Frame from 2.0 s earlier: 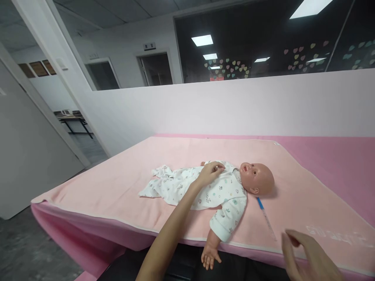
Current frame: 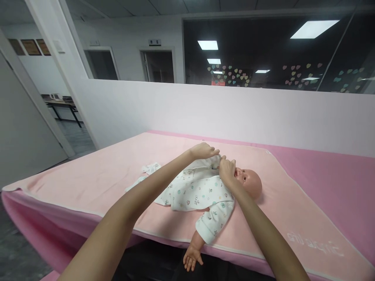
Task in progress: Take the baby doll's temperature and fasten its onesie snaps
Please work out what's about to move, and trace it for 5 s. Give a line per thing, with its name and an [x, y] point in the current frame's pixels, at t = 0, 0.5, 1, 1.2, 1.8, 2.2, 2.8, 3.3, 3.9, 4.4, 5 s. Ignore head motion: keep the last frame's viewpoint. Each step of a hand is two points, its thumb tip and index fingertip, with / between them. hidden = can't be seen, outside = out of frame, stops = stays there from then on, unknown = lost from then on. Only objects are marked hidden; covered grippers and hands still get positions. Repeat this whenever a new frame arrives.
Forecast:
left hand: [212, 153]/[213, 154] [197, 163]/[206, 164] [200, 152]/[198, 152] [208, 162]/[206, 165] [206, 165]/[201, 169] stops
right hand: [220, 163]/[222, 162] [226, 165]/[225, 168] [236, 170]/[235, 169] [241, 168]/[240, 172] [255, 165]/[252, 165] [250, 167]/[244, 172] [252, 166]/[249, 167] [252, 170]/[244, 173] [249, 167]/[243, 171] [250, 167]/[246, 164] [250, 167]/[247, 161]

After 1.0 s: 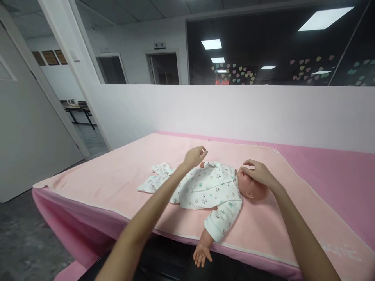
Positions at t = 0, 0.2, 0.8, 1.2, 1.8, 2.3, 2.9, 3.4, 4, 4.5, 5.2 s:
left hand: [206, 152]/[205, 152] [214, 161]/[213, 164] [213, 164]/[207, 168] stops
right hand: [243, 170]/[242, 169] [249, 167]/[247, 171] [263, 165]/[259, 164] [257, 167]/[252, 172] [260, 165]/[257, 167] [259, 169]/[251, 173] [256, 167]/[250, 170] [257, 167]/[253, 163] [257, 166]/[255, 161] [256, 166]/[254, 161] [257, 167]/[252, 166]

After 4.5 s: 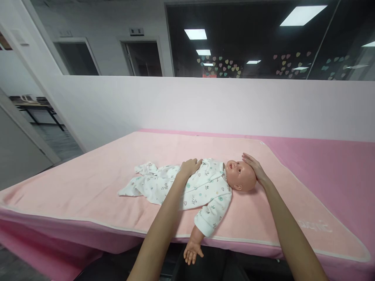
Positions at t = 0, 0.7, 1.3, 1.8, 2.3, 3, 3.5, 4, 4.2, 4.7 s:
right hand: [244, 159]/[242, 154] [244, 159]/[240, 159] [244, 159]/[240, 157] [244, 160]/[239, 164] stops

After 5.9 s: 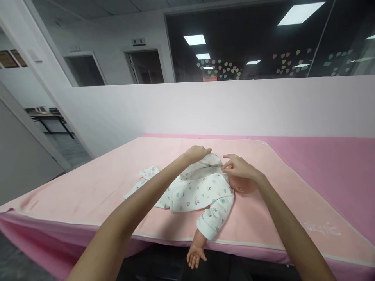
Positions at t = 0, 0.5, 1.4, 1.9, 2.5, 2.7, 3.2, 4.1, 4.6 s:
blue-capped pen used as a thermometer: hidden [223, 163] [261, 216] [258, 216] stops
left hand: [204, 155]/[206, 155] [206, 162]/[208, 163] [222, 173]/[223, 175] [215, 165]/[216, 167] [217, 175]/[221, 174] [217, 174]/[221, 171] [219, 178]/[221, 172] [217, 175]/[217, 173] [217, 175]/[215, 173]
right hand: [225, 170]/[223, 171] [231, 161]/[232, 168] [276, 229]/[273, 222] [218, 176]/[216, 166] [222, 177]/[216, 174] [220, 176]/[216, 172] [220, 176]/[217, 171] [222, 176]/[217, 177] [218, 178]/[216, 175]

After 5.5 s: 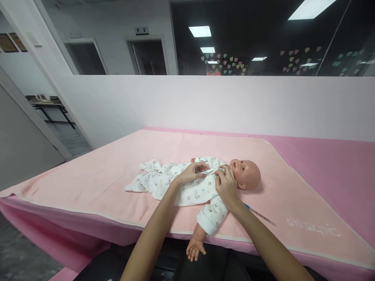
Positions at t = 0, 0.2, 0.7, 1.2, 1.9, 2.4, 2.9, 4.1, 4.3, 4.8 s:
left hand: [208, 177]/[210, 171] [207, 172]/[208, 168] [204, 170]/[207, 168] [205, 171]/[208, 174] [205, 175]/[208, 175] [207, 174]/[206, 175] [206, 175]/[206, 175] [207, 176]/[204, 175] [206, 177]/[207, 175] [192, 177]/[193, 174]
right hand: [220, 176]/[214, 176] [210, 175]/[207, 174] [208, 173]/[205, 175] [208, 172]/[206, 174] [208, 173]/[206, 175] [208, 173]/[205, 175] [208, 173]/[205, 175] [209, 172]/[206, 174] [210, 172]/[206, 174] [205, 179]/[200, 178]

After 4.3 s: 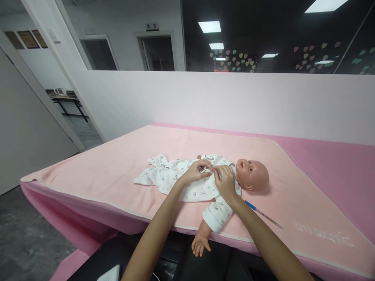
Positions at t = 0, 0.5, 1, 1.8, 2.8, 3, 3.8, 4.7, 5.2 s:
left hand: [212, 174]/[213, 172] [198, 174]/[199, 171] [188, 169]/[194, 167] [196, 176]/[201, 171] [196, 178]/[198, 176] stops
right hand: [216, 170]/[212, 171] [211, 176]/[206, 175] [199, 177]/[199, 172] [202, 174]/[199, 176] [201, 175]/[198, 176] [201, 175]/[198, 176] [201, 176]/[198, 177] [202, 174]/[196, 174] [203, 174]/[198, 174]

